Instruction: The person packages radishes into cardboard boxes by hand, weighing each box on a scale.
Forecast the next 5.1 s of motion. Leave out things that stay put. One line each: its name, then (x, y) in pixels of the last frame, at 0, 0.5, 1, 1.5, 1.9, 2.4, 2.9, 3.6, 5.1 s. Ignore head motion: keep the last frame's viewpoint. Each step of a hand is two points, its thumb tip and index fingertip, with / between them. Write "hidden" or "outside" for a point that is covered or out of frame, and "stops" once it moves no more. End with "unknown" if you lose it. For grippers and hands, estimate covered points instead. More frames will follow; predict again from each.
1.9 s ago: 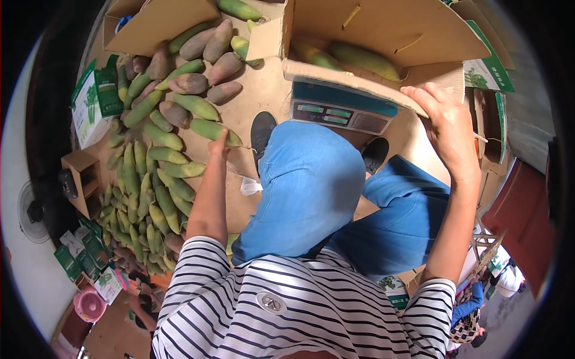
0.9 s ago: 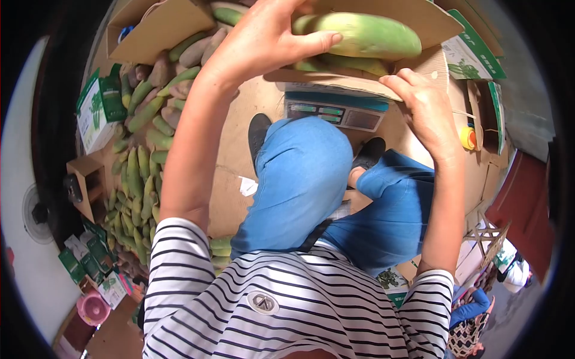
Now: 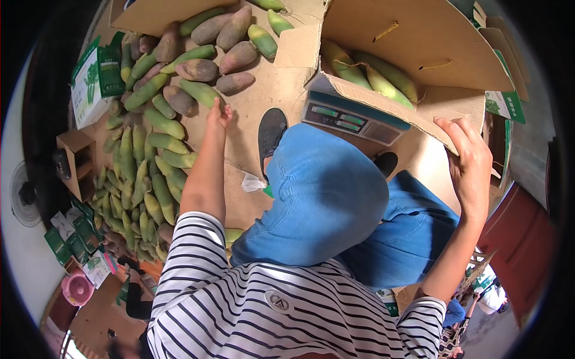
green radish: (202, 93) (221, 122) (419, 40) (391, 74) stops
purple radish: (180, 100) (180, 100) (180, 100) (180, 100) (180, 99) (203, 110) (381, 24) (395, 95) (395, 95)
purple radish: (197, 70) (197, 70) (197, 70) (197, 70) (197, 70) (197, 70) (197, 70) (191, 80) (229, 42)
left hand: (215, 95)/(220, 103) (213, 133)/(224, 142) (388, 101)/(368, 41) (212, 104)/(206, 104) (187, 96)/(189, 107) (197, 107)/(205, 113) (351, 76)/outside (197, 89)/(189, 74) (246, 100)/(192, 42)

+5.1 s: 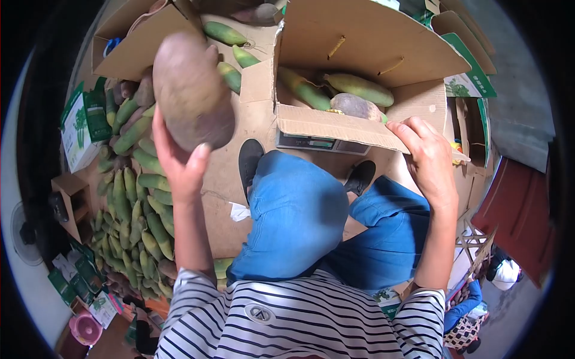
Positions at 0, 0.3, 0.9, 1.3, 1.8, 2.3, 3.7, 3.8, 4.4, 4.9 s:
green and white cardboard radish box: (359, 81) (359, 81) (359, 81) (359, 81) (359, 81) (359, 81) (378, 90) (384, 112) (405, 121) (418, 145)
purple radish: (192, 92) (332, 73) (300, 98) (300, 98) (300, 98) (300, 98) hidden hidden hidden hidden
purple radish: hidden hidden (214, 117) (226, 125) (327, 69) (312, 65) hidden hidden hidden hidden
purple radish: (212, 95) (212, 95) (212, 95) (212, 95) (212, 95) (224, 103) (345, 83) stops
left hand: (208, 141)/(163, 96) (241, 73)/(214, 34) (215, 132)/(204, 124) (227, 134)/(225, 135) (185, 58)/(190, 55) (222, 111)/(210, 96) (392, 191)/(406, 143) (447, 201)/(458, 153) (419, 119)/(423, 95) (426, 150)/(427, 107)
right hand: (410, 150)/(395, 125) (411, 150)/(395, 125) (409, 146)/(390, 123) (407, 149)/(393, 126) (411, 152)/(392, 127) (408, 146)/(390, 123) (394, 149)/(402, 138) (404, 149)/(416, 128) (435, 228)/(442, 208) outside

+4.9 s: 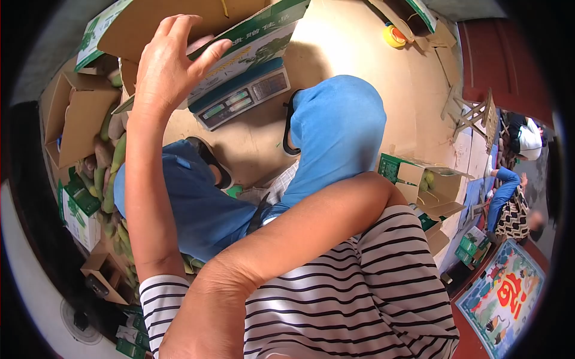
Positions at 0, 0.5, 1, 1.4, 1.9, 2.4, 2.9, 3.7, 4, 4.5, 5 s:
green and white cardboard radish box: (216, 45) (206, 40) (198, 27) (304, 19) (424, 136) (428, 141) (410, 138) stops
green and white cardboard radish box: outside outside outside outside outside outside outside outside outside (351, 24) outside
left hand: (223, 42)/(196, 18) (211, 50)/(201, 46) (210, 47)/(208, 37) (324, 61)/(327, 57) (378, 66)/(385, 58) (302, 47)/(303, 30) (266, 61)/(262, 44) (245, 70)/(241, 52) (242, 68)/(241, 53) (249, 89)/(245, 66) (252, 95)/(249, 87)
right hand: outside (185, 338)/(160, 325) outside (374, 3)/outside (449, 165)/(449, 173) (470, 136)/(468, 140) (367, 25)/(369, 28) outside outside (372, 29)/(375, 28) outside

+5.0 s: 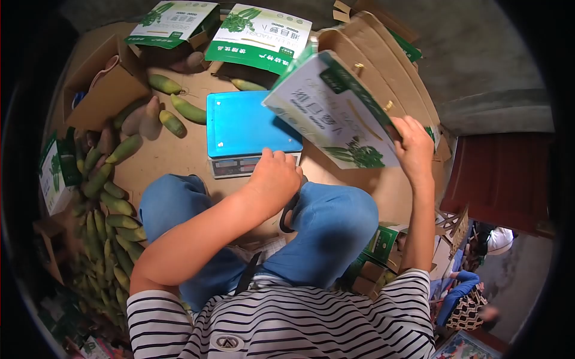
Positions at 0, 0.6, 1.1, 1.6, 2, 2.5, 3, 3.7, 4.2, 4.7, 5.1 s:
green and white cardboard radish box: (350, 99) (256, 91) (248, 98) (253, 99) stops
green radish: hidden hidden (122, 275) (122, 275) (122, 268) (113, 261) (99, 217) stops
purple radish: hidden hidden (142, 303) (142, 303) (142, 303) (142, 303) (139, 298) (150, 282) (147, 167) (118, 174) (118, 174)
green radish: hidden hidden (120, 280) (120, 280) (120, 280) (120, 280) (120, 280) (120, 280) (125, 270) (111, 229) (114, 194)
green radish: hidden hidden hidden hidden hidden hidden hidden hidden (105, 267) (105, 267) (120, 265)
left hand: (284, 183)/(285, 175) (281, 179)/(278, 176) (279, 200)/(279, 174) (149, 286)/(140, 284) (144, 279)/(135, 283) (142, 252)/(142, 255) (144, 295)/(134, 298) (145, 275)/(141, 281) (135, 269)/(121, 263) (125, 229)/(109, 223) (124, 260)/(121, 256)
right hand: (395, 137)/(392, 121) (282, 137)/(276, 130) (270, 145)/(255, 127) (274, 137)/(257, 120) (285, 134)/(256, 119) (280, 129)/(257, 119) (286, 130)/(263, 117) (281, 135)/(258, 120) (276, 127)/(259, 114) (272, 124)/(259, 110) (269, 123)/(258, 108)

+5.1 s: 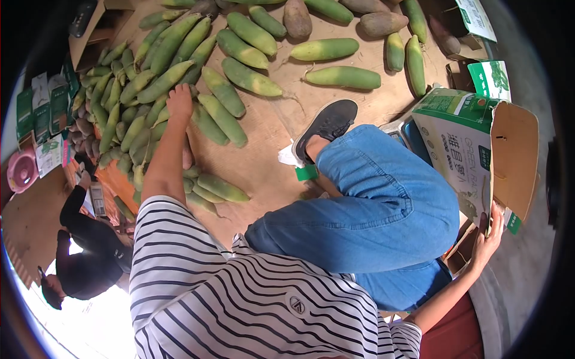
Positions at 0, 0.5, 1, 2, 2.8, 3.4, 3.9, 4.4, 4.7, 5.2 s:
green radish: (178, 101) (255, 61) (372, 46) (371, 41) (371, 41) (371, 41) (371, 41) hidden hidden hidden
green radish: (209, 126) (209, 126) (208, 118) (384, 61) stops
green radish: (223, 119) (223, 119) (223, 119) (222, 123) (364, 76) stops
green radish: (224, 92) (224, 92) (224, 92) (224, 92) (230, 96) (324, 26) stops
green radish: (252, 78) (252, 78) (252, 78) (252, 78) (252, 78) (252, 78) (313, 52) (354, 56) stops
long green radish: (165, 82) (165, 82) (165, 82) (165, 82) (165, 82) (165, 82) (165, 82) (167, 85) (189, 101) (312, 41)
green radish: hidden hidden (199, 62) (199, 62) (199, 62) (199, 62) (199, 62) (199, 62) (208, 64) (231, 70)
left hand: (187, 97)/(185, 90) (258, 73)/(257, 50) (212, 117)/(208, 124) (222, 107)/(215, 113) (235, 84)/(230, 90) (253, 69)/(252, 77) (291, 50)/(283, 51) (181, 80)/(182, 73) (207, 102)/(204, 89) (244, 63)/(227, 38)

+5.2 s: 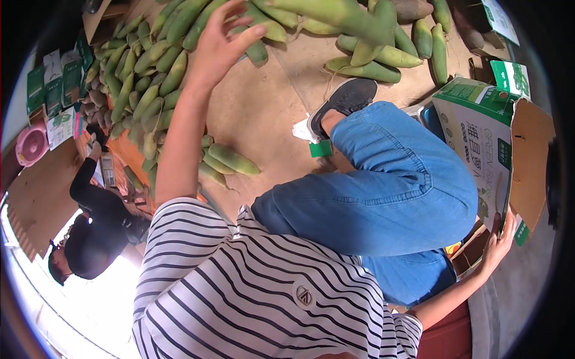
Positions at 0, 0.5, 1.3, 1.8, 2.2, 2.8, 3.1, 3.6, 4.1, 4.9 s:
green radish: (376, 34) (376, 34) (376, 34) (376, 34) (376, 34) (376, 34) (375, 30) (374, 31) (369, 56) (511, 200)
long green radish: (332, 13) outside outside outside outside outside outside outside outside hidden
green radish: (234, 159) (235, 158) (282, 52) stops
purple radish: (195, 115) (195, 115) (198, 113) (260, 90) (453, 75) (471, 144) stops
left hand: (261, 25)/(245, 2) (233, 161)/(240, 150) (212, 113)/(207, 121) (257, 93)/(264, 97) (490, 189)/(497, 110) (537, 186)/(544, 173) (382, 37)/(376, 19) (368, 50)/(364, 26) (378, 68)/(364, 64) (526, 144)/(529, 121)
right hand: (501, 217)/(508, 203) (501, 215)/(509, 203) (505, 214)/(513, 201) (496, 229)/(504, 211) (495, 232)/(505, 216) (494, 237)/(501, 228) (496, 237)/(503, 225) (493, 235)/(504, 223) (494, 236)/(501, 227) (495, 237)/(496, 233)

